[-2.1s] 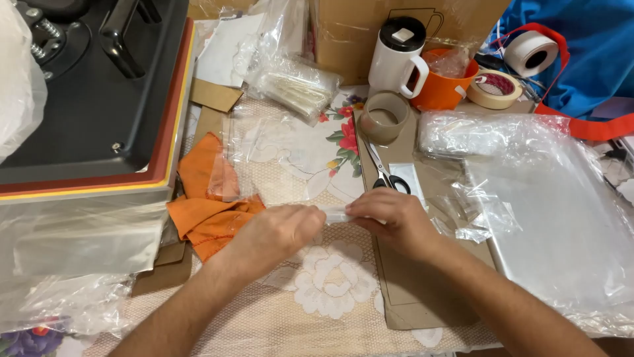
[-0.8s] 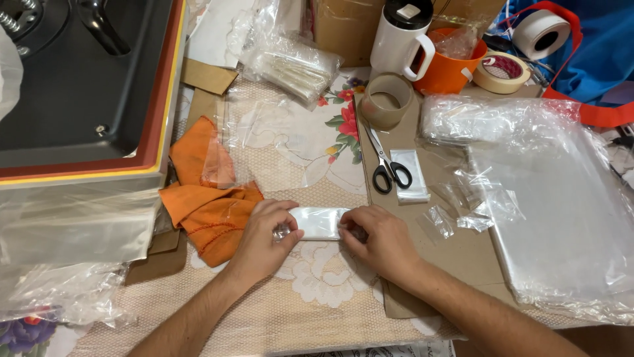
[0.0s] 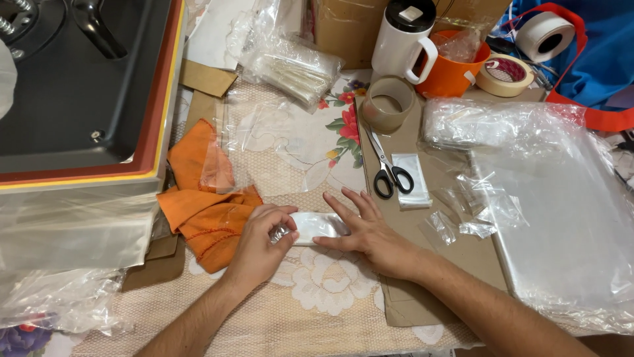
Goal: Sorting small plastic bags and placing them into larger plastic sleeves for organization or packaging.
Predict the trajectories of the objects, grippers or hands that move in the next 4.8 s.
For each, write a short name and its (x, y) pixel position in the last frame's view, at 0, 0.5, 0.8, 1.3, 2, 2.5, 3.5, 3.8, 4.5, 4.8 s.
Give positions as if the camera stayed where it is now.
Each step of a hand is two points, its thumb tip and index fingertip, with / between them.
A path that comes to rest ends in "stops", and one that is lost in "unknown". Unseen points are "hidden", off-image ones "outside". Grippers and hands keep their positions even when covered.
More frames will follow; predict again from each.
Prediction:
stack of small clear bags: (317, 227) (313, 231) (321, 225) (324, 241) (327, 231) (323, 229) (273, 183) (248, 170) (227, 178) (207, 183)
clear sleeve of stacked bags: (293, 72) (293, 72) (293, 72) (293, 72) (293, 72) (293, 72) (293, 72) (301, 66) (274, 57) (289, 120)
left hand: (296, 235)/(294, 232) (290, 230)/(294, 227) (280, 216)/(305, 196) (339, 255)/(338, 207) (339, 251)/(343, 198) (300, 249)/(319, 197) (270, 193)/(257, 162) (250, 182)/(236, 161) (226, 190)/(208, 163) (199, 195)/(198, 184)
right hand: (345, 243)/(317, 244) (341, 241)/(320, 214) (367, 204)/(362, 169) (311, 264)/(310, 201) (315, 252)/(311, 192) (339, 240)/(334, 216) (261, 65)/(269, 74) (238, 37)/(265, 9) (301, 23)/(299, 34) (282, 77)/(271, 84)

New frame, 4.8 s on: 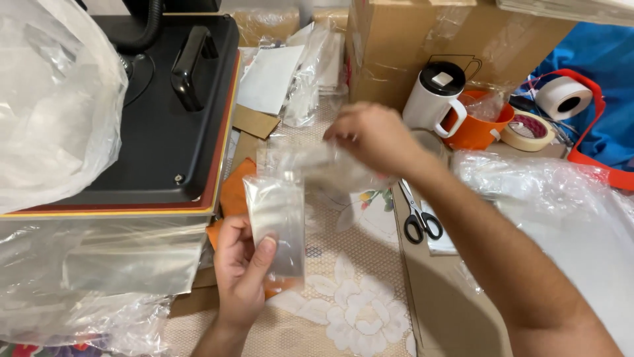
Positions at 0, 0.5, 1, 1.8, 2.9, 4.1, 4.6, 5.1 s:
stack of small clear bags: (277, 230) (288, 260) (291, 306) (297, 273) (315, 233) (329, 201) hidden hidden
clear sleeve of stacked bags: (332, 167) (314, 180) (310, 193) (313, 194) (319, 196) (316, 199) stops
left hand: (268, 240)/(264, 229) (278, 262)/(281, 253) (284, 307)/(283, 278) (291, 265)/(288, 230) (312, 279)/(298, 221) (289, 229)/(309, 209) (327, 284)/(311, 281) (309, 228)/(305, 225)
right hand: (336, 134)/(325, 139) (294, 228)/(292, 198) (310, 228)/(314, 228) (306, 253)/(310, 249) (314, 252)/(311, 250) (318, 259)/(314, 259) (348, 235)/(336, 219) (342, 235)/(330, 194)

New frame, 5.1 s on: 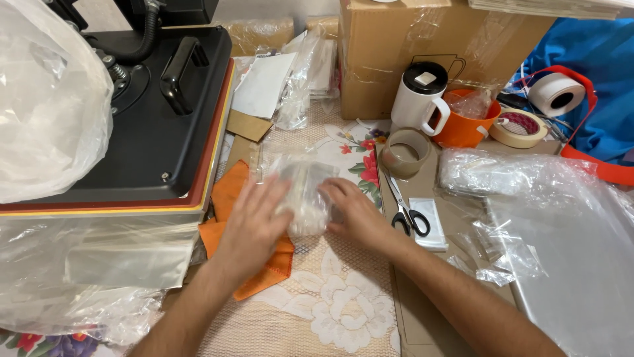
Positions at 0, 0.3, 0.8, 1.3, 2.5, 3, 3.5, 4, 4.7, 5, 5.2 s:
clear sleeve of stacked bags: (302, 196) (312, 149) (340, 94) (324, 131) (331, 137) stops
crinkled clear sleeve of bags: (490, 175) (490, 175) (490, 175) (490, 175) (490, 175) (482, 176) (466, 205) (407, 226) (367, 232) (360, 232) (359, 224)
left hand: (292, 219)/(289, 216) (302, 96)/(314, 100) (294, 56)/(307, 63) (277, 107)/(279, 109) (431, 216)/(424, 195) (468, 169)/(444, 166) (440, 224)/(426, 200) (378, 223)/(352, 167) (332, 248)/(327, 183) (325, 249)/(322, 186) (313, 223)/(324, 183)
right hand: (329, 228)/(318, 189) (321, 173)/(328, 144) (355, 142)/(360, 107) (345, 160)/(344, 121) (551, 188)/(570, 171) (514, 181)/(519, 155) (521, 216)/(513, 174) (448, 251)/(441, 241) (410, 273)/(403, 269) (421, 238)/(416, 231) (405, 241)/(389, 219)

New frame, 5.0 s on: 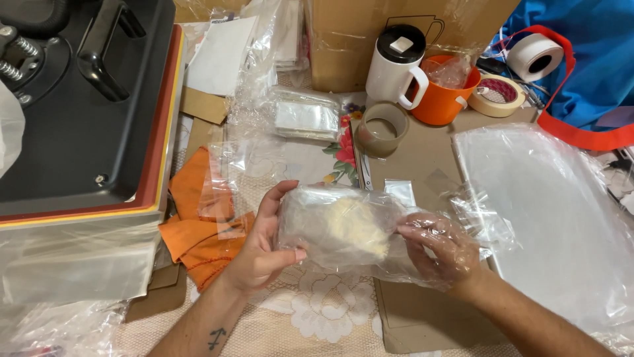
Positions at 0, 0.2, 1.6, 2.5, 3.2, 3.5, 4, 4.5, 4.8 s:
crinkled clear sleeve of bags: (342, 230) (340, 222) (348, 214) (360, 229) (353, 238) (356, 232) stops
left hand: (303, 255)/(296, 183) (288, 227)/(298, 176) (314, 266)/(309, 186) (330, 248)/(315, 212) (340, 256)/(326, 211) (325, 251)/(334, 214) (331, 248)/(326, 204) (332, 242)/(326, 219) (333, 246)/(325, 215)
right hand: (408, 231)/(402, 227) (391, 238)/(373, 217) (387, 204)/(369, 188) (419, 219)/(411, 220) (388, 247)/(361, 244) (376, 250)/(358, 246) (377, 254)/(352, 235) (378, 237)/(361, 229) (371, 227)/(362, 220)

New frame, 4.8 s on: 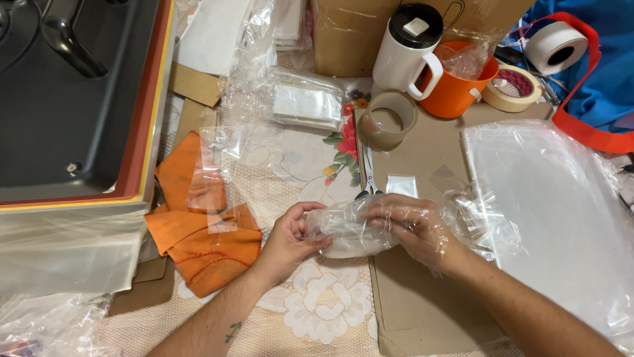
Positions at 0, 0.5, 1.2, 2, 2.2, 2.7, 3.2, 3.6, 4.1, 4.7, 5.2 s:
crinkled clear sleeve of bags: (355, 229) (355, 233) (355, 235) (355, 228) (358, 224) (348, 211) (378, 179) (474, 140) (472, 145) stops
second stack of small clear bags: hidden hidden hidden hidden hidden (433, 189) (482, 175) (583, 169) (546, 208) (367, 209) (319, 208)
left hand: (330, 243)/(323, 209) (332, 244)/(322, 203) (338, 247)/(332, 214) (326, 234)/(322, 216) (325, 229)/(321, 215) (303, 213)/(304, 201) (340, 181)/(344, 171) (453, 135)/(448, 131) (454, 202)/(499, 154) (332, 226)/(356, 175) (320, 232)/(343, 206)
right hand: (373, 227)/(362, 219) (373, 236)/(357, 221) (366, 241)/(360, 230) (384, 235)/(377, 221) (398, 223)/(393, 209) (437, 175)/(422, 176) (494, 155)/(478, 158) (594, 157)/(583, 161) (554, 189)/(539, 192) (360, 192)/(353, 199) (433, 229)/(422, 208)

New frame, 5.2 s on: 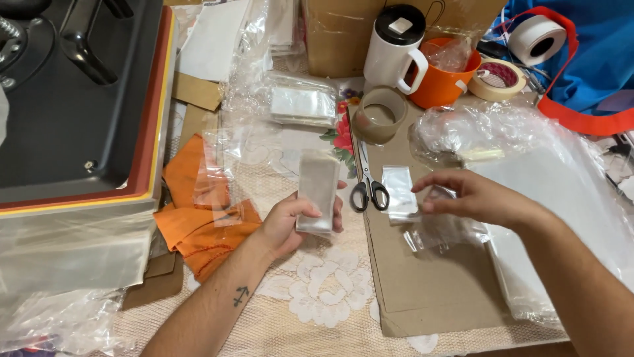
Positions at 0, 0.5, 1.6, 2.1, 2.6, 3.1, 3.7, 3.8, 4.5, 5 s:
second stack of small clear bags: (317, 193) (326, 207) (299, 205) (308, 223) (345, 207) (351, 204) (356, 178) (397, 150) (460, 154) (454, 157)
left hand: (319, 215)/(340, 191) (328, 220)/(347, 199) (305, 201)/(304, 188) (304, 189)/(304, 180) (324, 216)/(317, 223) (348, 238)/(345, 247) (344, 231)/(335, 242) (357, 231)/(346, 238) (392, 215)/(424, 216) (355, 204)/(376, 193)
right hand: (426, 208)/(415, 190) (353, 228)/(362, 185) (311, 226)/(314, 242) (306, 231)/(298, 237) (347, 198)/(338, 209) (353, 196)/(345, 204) (363, 175)/(347, 179) (403, 153)/(386, 151) (470, 157)/(455, 154) (466, 160)/(450, 157)

